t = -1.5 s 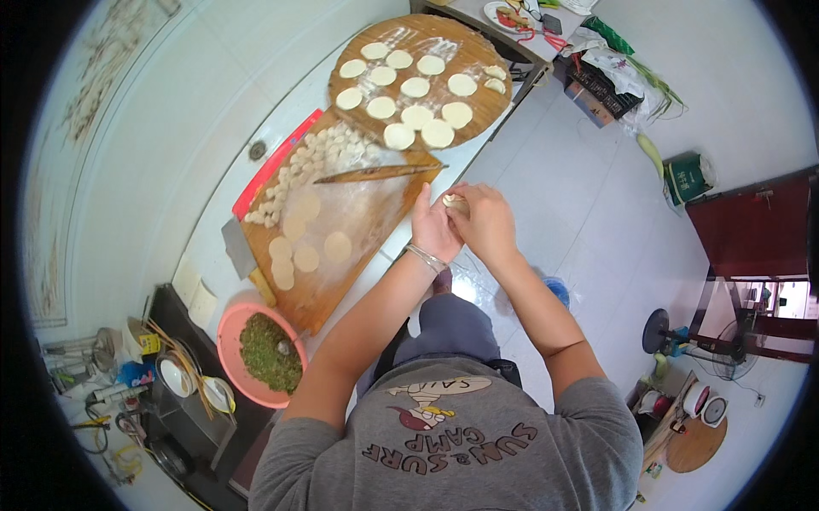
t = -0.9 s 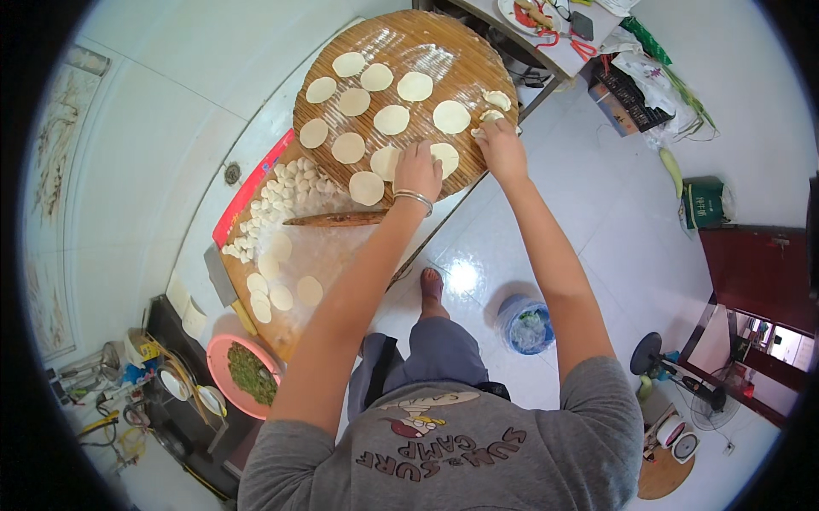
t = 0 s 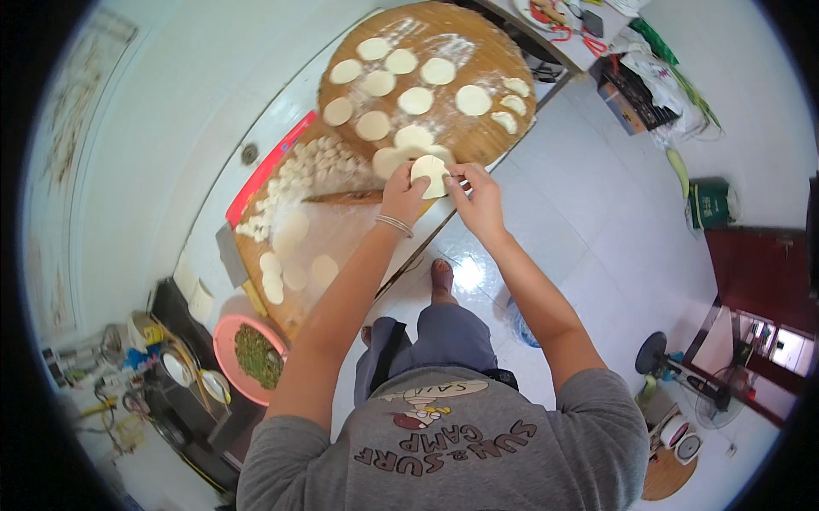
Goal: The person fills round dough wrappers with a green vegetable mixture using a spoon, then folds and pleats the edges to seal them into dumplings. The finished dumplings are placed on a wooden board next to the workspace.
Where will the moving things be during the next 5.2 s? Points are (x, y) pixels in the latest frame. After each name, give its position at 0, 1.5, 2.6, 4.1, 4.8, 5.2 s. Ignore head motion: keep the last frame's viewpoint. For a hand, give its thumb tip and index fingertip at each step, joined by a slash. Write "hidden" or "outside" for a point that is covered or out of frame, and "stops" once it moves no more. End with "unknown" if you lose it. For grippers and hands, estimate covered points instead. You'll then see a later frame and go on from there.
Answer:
round dough wrapper (dumpling): (430, 176) (257, 389) (258, 383) (257, 382) (256, 382) (250, 385)
metal spoon: (278, 358) (290, 365) (272, 355) (296, 365) (284, 345) (271, 355)
left hand: (429, 178)/(431, 168) (251, 385)/(255, 374) (242, 375)/(255, 363) (243, 377)/(252, 365) (242, 377)/(251, 364) (236, 378)/(247, 367)
right hand: (451, 179)/(451, 169) (287, 381)/(283, 378) (264, 362)/(263, 364) (286, 379)/(288, 373) (272, 352)/(274, 354) (262, 366)/(263, 365)

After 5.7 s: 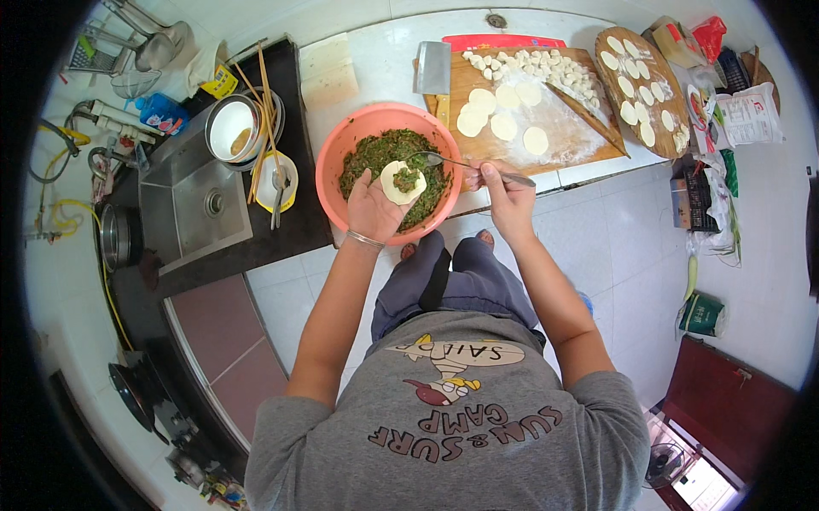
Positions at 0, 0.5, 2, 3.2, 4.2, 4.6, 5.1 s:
metal spoon: (473, 167) (452, 186) (475, 160) (467, 170) (449, 174) (456, 172) (468, 168)
left hand: (369, 170)/(404, 160) (369, 167)/(405, 161) (363, 164)/(401, 155) (352, 170)/(392, 164) (360, 169)/(402, 162) (358, 167)/(399, 161) (351, 171)/(390, 163)
right hand: (484, 167)/(470, 166) (462, 188)/(450, 188) (490, 156)/(475, 162) (483, 161)/(471, 168) (472, 165)/(459, 168) (483, 160)/(469, 165) (485, 163)/(473, 166)

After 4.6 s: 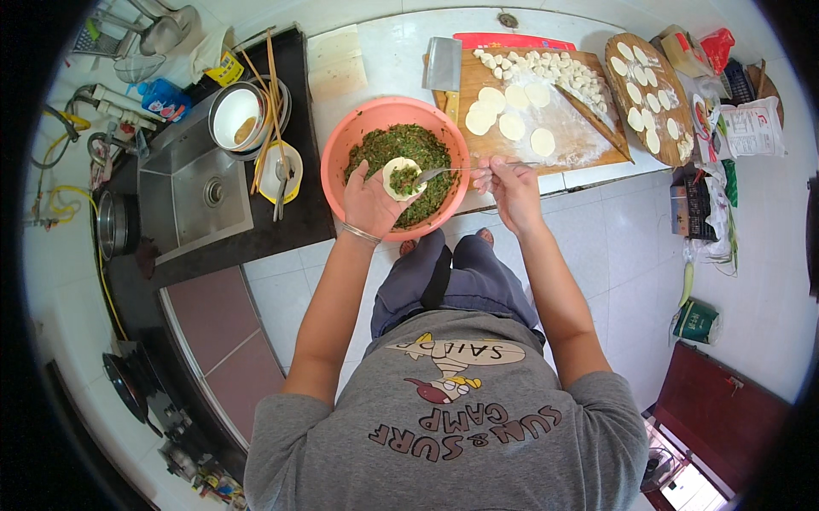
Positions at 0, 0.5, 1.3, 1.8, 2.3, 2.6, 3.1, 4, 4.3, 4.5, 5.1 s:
round dough wrapper (dumpling): (404, 179) (395, 180) (434, 180) (440, 187) (444, 192) (455, 182) (458, 180) (503, 188) (528, 191) (539, 188) (545, 191)
metal spoon: (466, 170) (478, 167) (470, 202) hidden hidden hidden hidden hidden hidden hidden (515, 199)
left hand: (366, 161)/(408, 156) (359, 164)/(398, 158) (394, 156)/(439, 155) (416, 161)/(450, 165) (425, 160)/(454, 168) (423, 154)/(459, 165) (427, 151)/(467, 163) (483, 153)/(514, 172) (518, 155)/(538, 175) (527, 153)/(547, 174) (535, 150)/(551, 171)
right hand: (494, 159)/(479, 163) (495, 162)/(482, 164) (462, 199)/(462, 189) (461, 194)/(464, 191) (461, 187)/(463, 180) (482, 169)/(484, 154) (481, 183)/(487, 175) (525, 187)/(529, 182) (545, 195)/(549, 189) (557, 193)/(560, 188) (562, 192)/(562, 182)

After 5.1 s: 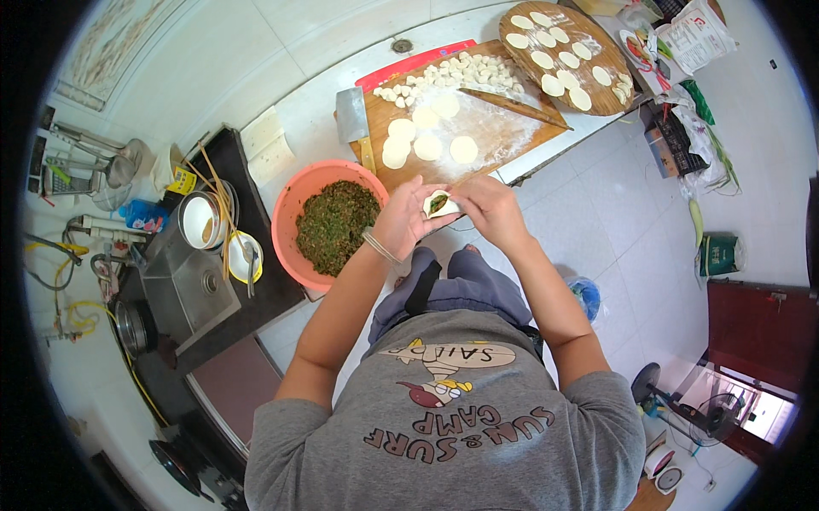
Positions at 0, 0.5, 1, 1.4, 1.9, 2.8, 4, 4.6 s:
round dough wrapper (dumpling): (440, 204) (444, 198) (448, 205) (447, 203) (451, 213) (455, 222) (451, 208) (448, 210)
left hand: (412, 172)/(446, 182) (418, 178)/(453, 176) (424, 183)/(457, 187) (428, 184)/(460, 187) (432, 187)/(464, 192) (430, 184)/(468, 199) (413, 178)/(464, 188) (412, 182)/(459, 186)
right hand: (459, 199)/(455, 189) (456, 206)/(454, 195) (460, 200)/(458, 191) (459, 211)/(456, 198) (454, 208)/(453, 196) (454, 211)/(451, 205) (477, 177)/(471, 162) (461, 195)/(467, 194)

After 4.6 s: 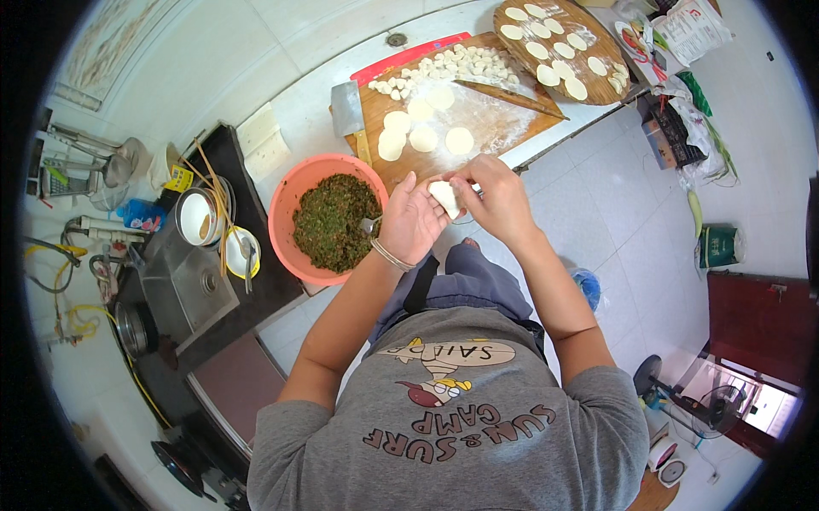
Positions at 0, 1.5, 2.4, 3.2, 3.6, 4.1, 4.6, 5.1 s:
round dough wrapper (dumpling): (444, 198) (373, 215) (408, 194) (413, 187) (417, 188) (418, 189) (426, 192) (430, 196)
left hand: (407, 171)/(454, 174) (341, 200)/(379, 189) (374, 183)/(413, 174) (372, 175)/(416, 168) (376, 175)/(420, 168) (378, 171)/(422, 169) (391, 174)/(432, 172) (398, 171)/(437, 175)
right hand: (457, 182)/(463, 181) (373, 204)/(373, 200) (424, 191)/(432, 193) (446, 193)/(447, 190) (443, 197)/(446, 189) (457, 190)/(449, 182) (443, 194)/(449, 188) (453, 198)/(453, 191)

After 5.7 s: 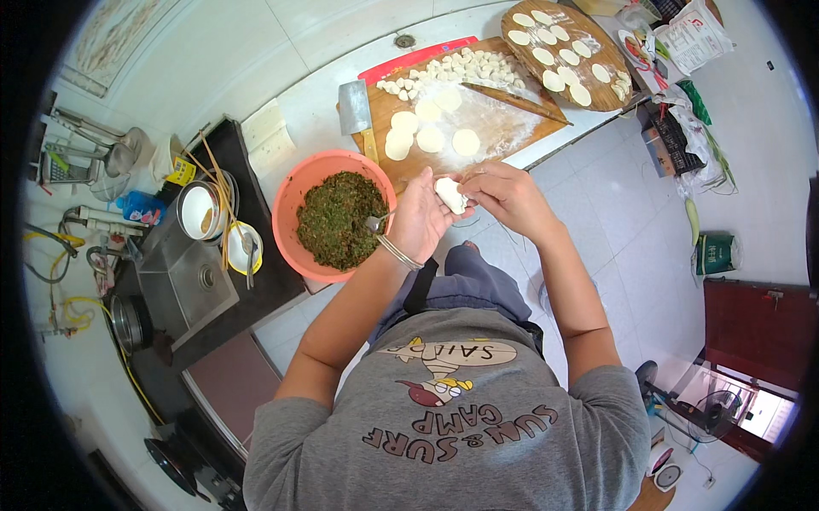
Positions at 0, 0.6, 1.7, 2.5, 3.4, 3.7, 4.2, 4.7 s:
round dough wrapper (dumpling): (450, 195) (451, 201) (459, 212) (458, 222) (562, 160) (618, 120) (603, 95) (608, 96)
left hand: (424, 168)/(461, 176) (431, 171)/(467, 182) (443, 174)/(478, 199) (445, 175)/(481, 212) (544, 133)/(570, 152) (600, 113)/(601, 128) (568, 106)/(560, 93) (564, 103)/(558, 94)
right hand: (473, 195)/(468, 188) (476, 196)/(469, 188) (483, 198)/(478, 195) (477, 209)/(472, 206) (556, 163)/(563, 157) (613, 123)/(615, 116) (603, 99)/(604, 93) (583, 99)/(583, 94)

